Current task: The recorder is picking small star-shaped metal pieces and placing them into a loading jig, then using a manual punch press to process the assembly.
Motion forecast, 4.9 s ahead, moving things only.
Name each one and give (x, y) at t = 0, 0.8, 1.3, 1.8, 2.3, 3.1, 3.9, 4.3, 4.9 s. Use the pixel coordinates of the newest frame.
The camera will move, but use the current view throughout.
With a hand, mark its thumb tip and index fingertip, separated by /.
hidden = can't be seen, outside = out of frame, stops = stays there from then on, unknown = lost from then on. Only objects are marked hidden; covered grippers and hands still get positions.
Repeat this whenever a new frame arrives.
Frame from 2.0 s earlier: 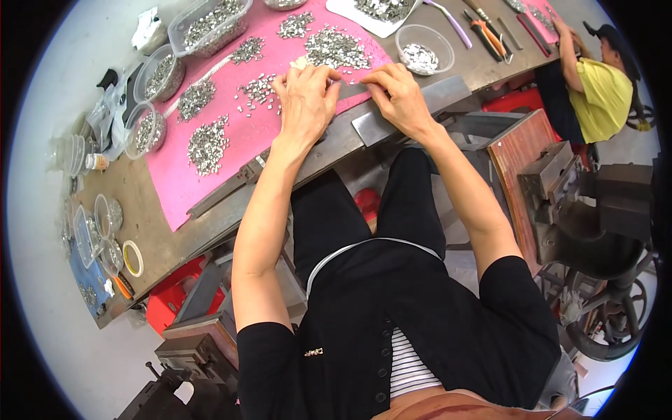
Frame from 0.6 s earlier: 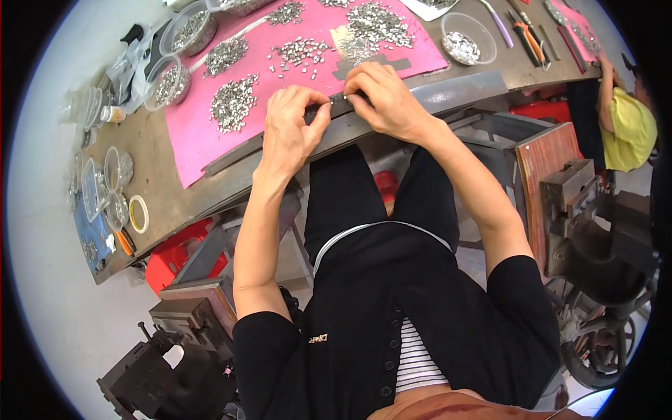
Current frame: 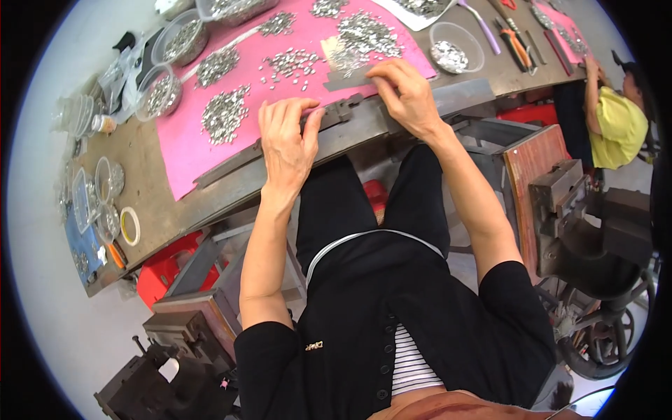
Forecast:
long dark metal loading jig: (303, 124) (299, 126) (285, 136) (275, 141) (273, 141) (276, 140) (276, 140) (279, 139) (274, 141)
left hand: (319, 113)/(313, 105) (292, 121)/(291, 113) (292, 120)/(291, 111) (256, 113)/(234, 98) (251, 122)/(245, 111) (259, 111)/(254, 108) (271, 123)/(269, 118) (286, 134)/(284, 126) (246, 120)/(231, 102)
right hand: (377, 79)/(371, 74) (376, 63)/(378, 60) (324, 119)/(325, 112) (352, 96)/(348, 90) (350, 94)/(345, 89) (279, 98)/(281, 90) (305, 126)/(303, 121) (309, 120)/(306, 114) (286, 99)/(273, 91)

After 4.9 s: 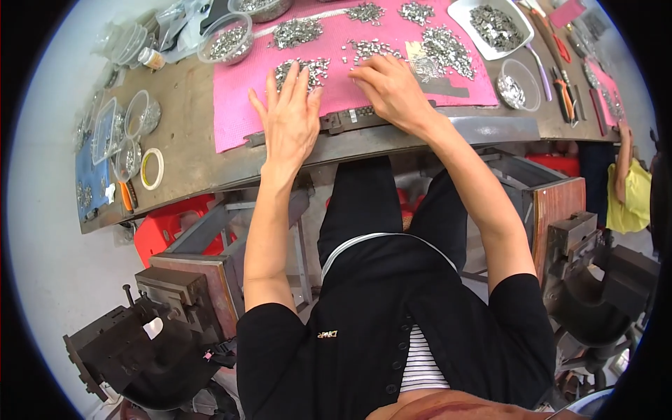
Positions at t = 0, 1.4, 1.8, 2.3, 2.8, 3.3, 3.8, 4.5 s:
left hand: (318, 92)/(306, 70) (323, 92)/(322, 88) (361, 116)/(360, 110) (328, 101)/(323, 97) (318, 87)/(309, 84) (320, 97)/(315, 95) (315, 97)/(312, 94) (349, 105)/(346, 101)
right hand: (362, 84)/(351, 73) (371, 93)/(374, 88) (383, 114)/(381, 107) (341, 83)/(341, 77) (349, 83)/(351, 79) (337, 82)/(336, 78) (347, 82)/(348, 77) (344, 83)/(346, 77)

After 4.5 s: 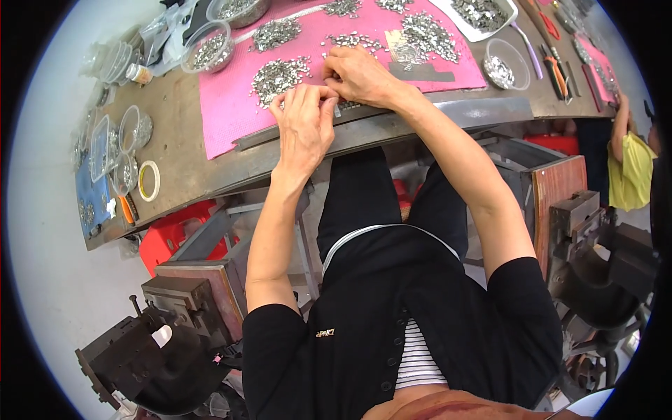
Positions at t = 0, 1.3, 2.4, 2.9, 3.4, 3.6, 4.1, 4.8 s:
long dark metal loading jig: (331, 114) (328, 115) (336, 113) (340, 110) (354, 109) (356, 108) (353, 108) (347, 109)
left hand: (333, 101)/(330, 97) (318, 85)/(316, 81) (368, 103)/(366, 98) (366, 99)/(365, 92) (347, 109)/(346, 102) (346, 105)/(344, 100) (344, 107)/(344, 101) (349, 105)/(348, 100)
right hand: (327, 80)/(329, 73) (375, 107)/(370, 99) (489, 65)/(492, 63) (495, 67)/(497, 66) (473, 59)/(474, 55) (445, 80)/(443, 73) (435, 78)/(437, 73) (396, 99)/(396, 95)

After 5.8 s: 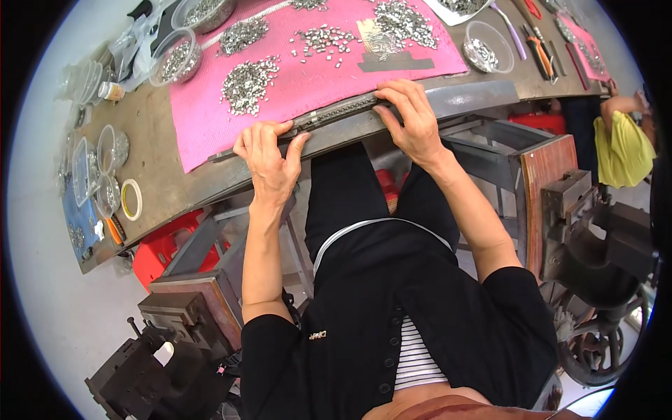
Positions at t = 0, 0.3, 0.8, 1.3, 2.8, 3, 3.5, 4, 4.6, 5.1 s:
left hand: (306, 136)/(288, 125) (307, 135)/(289, 123) (305, 110)/(287, 79) (314, 94)/(315, 76) (316, 69)/(309, 64) (314, 102)/(310, 97) (317, 110)/(312, 99) (324, 105)/(318, 94) (321, 101)/(317, 94) (311, 70)/(300, 55)
right hand: (379, 108)/(381, 91) (380, 106)/(381, 89) (375, 83)/(370, 66) (341, 65)/(336, 57) (346, 58)/(349, 54) (340, 88)/(342, 82) (334, 98)/(333, 93) (340, 60)/(343, 56) (337, 88)/(337, 84) (333, 59)/(341, 54)

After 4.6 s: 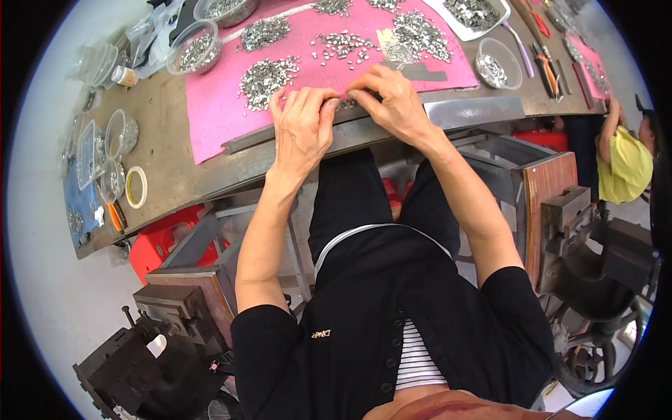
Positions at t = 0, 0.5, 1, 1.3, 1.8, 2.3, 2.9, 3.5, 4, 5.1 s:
long dark metal loading jig: (318, 114) (318, 117) (318, 117) (318, 117) (327, 114) (330, 111) stops
left hand: (337, 105)/(334, 97) (330, 73)/(320, 58) (322, 61)/(311, 58) (319, 60)/(311, 58) (349, 106)/(346, 97) (349, 103)/(345, 96) (348, 74)/(349, 54) (349, 75)/(342, 69) (345, 68)/(342, 64) (334, 84)/(336, 74)
right hand: (354, 93)/(354, 89) (351, 65)/(358, 61) (356, 98)/(356, 94) (360, 60)/(356, 55) (367, 99)/(367, 89) (374, 88)/(370, 79) (363, 57)/(367, 53) (374, 86)/(377, 80) (376, 82)/(371, 75) (378, 94)/(376, 87)

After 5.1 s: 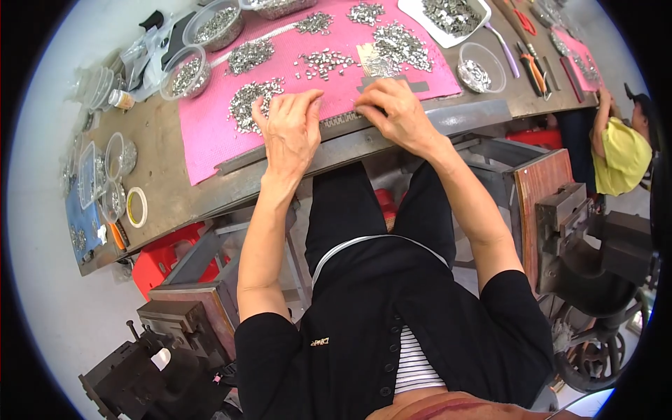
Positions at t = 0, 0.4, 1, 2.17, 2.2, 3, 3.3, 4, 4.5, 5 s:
long dark metal loading jig: (318, 128) (318, 128) (318, 128) (347, 118) (347, 117) (344, 130) (345, 128) stops
left hand: (318, 103)/(319, 93) (323, 74)/(314, 70) (317, 84)/(315, 83) (347, 135)/(343, 113) (355, 127)/(350, 107) (346, 137)/(344, 113) (352, 135)/(345, 111) (346, 133)/(339, 108) stops
right hand: (361, 109)/(359, 103) (343, 71)/(347, 64) (364, 109)/(365, 106) (388, 94)/(388, 86) (387, 96)/(388, 87) (389, 37)/(392, 34) (377, 27)/(380, 27) (410, 88)/(409, 83) (370, 114)/(371, 110) (368, 114)/(369, 110)

